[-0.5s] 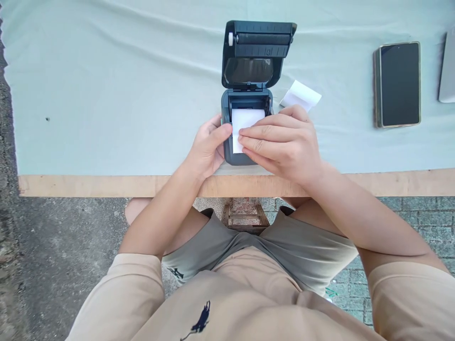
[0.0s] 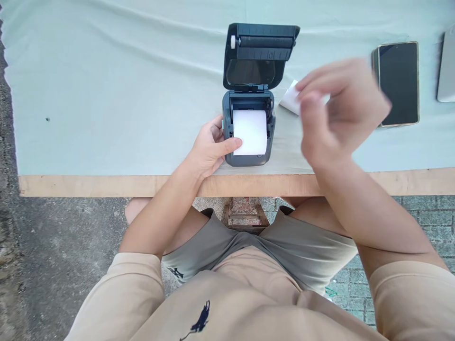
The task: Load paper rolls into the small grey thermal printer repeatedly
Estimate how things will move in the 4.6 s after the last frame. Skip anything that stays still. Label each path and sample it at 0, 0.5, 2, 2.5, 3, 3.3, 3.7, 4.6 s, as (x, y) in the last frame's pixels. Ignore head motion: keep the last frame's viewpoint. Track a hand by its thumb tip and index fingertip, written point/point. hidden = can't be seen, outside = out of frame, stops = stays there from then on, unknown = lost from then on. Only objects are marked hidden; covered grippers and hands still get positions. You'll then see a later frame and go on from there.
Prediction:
thin white paper roll: (250, 129) (253, 134) (252, 145) (251, 149) (251, 149) (252, 151) (249, 150) (247, 151)
left hand: (248, 138)/(240, 119) (249, 141)/(244, 123) (225, 111)/(239, 118) (219, 114)/(237, 120) (219, 119)/(239, 123) (224, 118)/(240, 125) (224, 117)/(236, 126) (226, 114)/(238, 123)
right hand: (297, 99)/(283, 109) (271, 99)/(267, 97) (257, 123)/(254, 95) (258, 127)/(255, 97) (257, 128)/(254, 99) (261, 133)/(255, 101) (257, 148)/(251, 99) (257, 152)/(250, 93)

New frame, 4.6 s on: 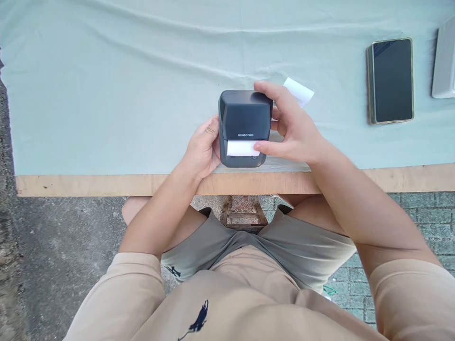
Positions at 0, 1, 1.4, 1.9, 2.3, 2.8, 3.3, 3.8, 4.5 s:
thin white paper roll: (242, 149) (252, 130) (247, 123) (248, 128) (252, 121) (415, 19) (328, 85) (322, 96) (322, 96)
thick white paper roll: (299, 92) (299, 92) (299, 92) (299, 92) (299, 92) (299, 92) (299, 92) (299, 92) (291, 98)
right hand: (252, 150)/(244, 91) (321, 20)/(278, 83) (254, 115)/(253, 118) (259, 126)/(260, 128) (264, 128)/(254, 118) (412, 29)/(380, 31) (325, 99)/(322, 91) (330, 77)/(324, 62) (293, 108)/(286, 96)

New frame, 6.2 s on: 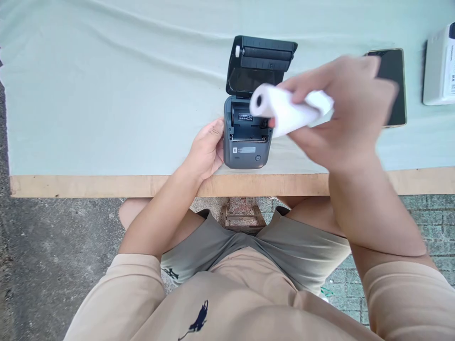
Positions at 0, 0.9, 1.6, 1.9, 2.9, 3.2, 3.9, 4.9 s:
thick white paper roll: (325, 71) (248, 126) (247, 133) (245, 133) (249, 136) (249, 138) (249, 151) (252, 154)
left hand: (223, 116)/(233, 124) (225, 114)/(233, 125) (220, 113)/(232, 123) (220, 114)/(231, 122) (246, 147)/(240, 119) (245, 154)/(241, 119) (242, 144)/(238, 119) (224, 115)/(236, 118)

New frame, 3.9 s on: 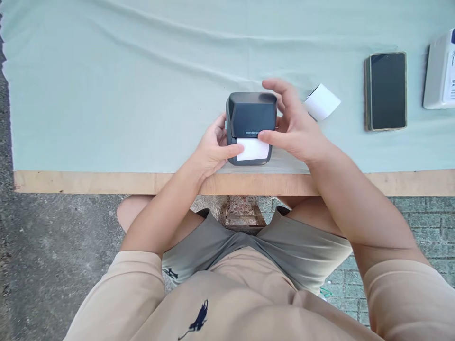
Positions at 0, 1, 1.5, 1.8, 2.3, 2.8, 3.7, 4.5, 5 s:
small grey thermal printer: (252, 128) (253, 131) (252, 130) (251, 129) (252, 130) (254, 132) (254, 128) (259, 134) (265, 141)
thick white paper roll: (252, 150) (256, 153) (253, 151) (251, 151) (250, 155) (252, 160) (252, 156) (257, 158) (265, 149)
left hand: (247, 142)/(242, 118) (230, 114)/(240, 117) (232, 113)/(241, 120) (230, 112)/(240, 120) (222, 110)/(238, 122) (219, 111)/(234, 125) (219, 108)/(239, 123) (229, 118)/(240, 129) (238, 128)/(251, 138)
right hand: (254, 139)/(254, 89) (260, 132)/(254, 95) (261, 134)/(254, 96) (255, 146)/(253, 94) (250, 162)/(255, 88) (252, 165)/(255, 81) (254, 162)/(253, 82) (266, 152)/(258, 107) (368, 23)/(317, 111)

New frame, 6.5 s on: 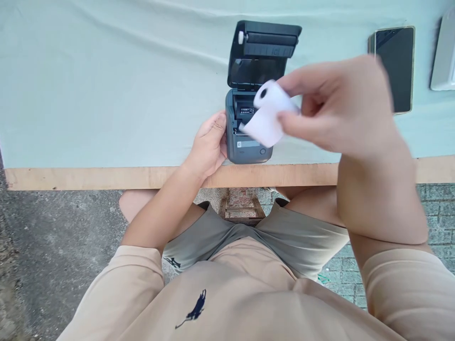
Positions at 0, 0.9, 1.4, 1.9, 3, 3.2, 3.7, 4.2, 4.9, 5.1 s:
thin white paper roll: (321, 86) (321, 86) (321, 86) (321, 86) (330, 67) (328, 69) (325, 82) (310, 78) (252, 112) (250, 116)
thick white paper roll: (271, 110) (301, 72) (310, 60) (301, 66) stops

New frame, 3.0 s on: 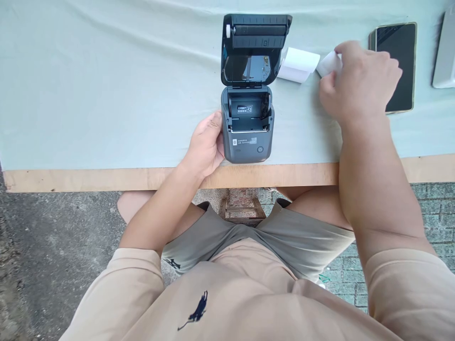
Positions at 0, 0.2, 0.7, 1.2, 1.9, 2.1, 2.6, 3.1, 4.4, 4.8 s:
thin white paper roll: (329, 65) (327, 67) (324, 81) hidden (249, 112) (247, 116) (247, 123) (247, 124) (252, 129) (249, 128)
left hand: (220, 108)/(230, 118) (220, 108)/(230, 117) (219, 109)/(231, 117) (220, 107)/(233, 117) (222, 111)/(236, 116) (223, 111)/(233, 118) (221, 109)/(230, 118) (219, 110)/(230, 118) (248, 140)/(239, 114) (246, 135)/(238, 115)
right hand: (329, 82)/(330, 60) (324, 84)/(321, 76) (323, 94)/(319, 74) (300, 98)/(298, 70) (265, 112)/(252, 115) (261, 114)/(254, 123) (256, 121)/(253, 135) (244, 155)/(248, 147) (335, 62)/outside (268, 101)/(265, 90)

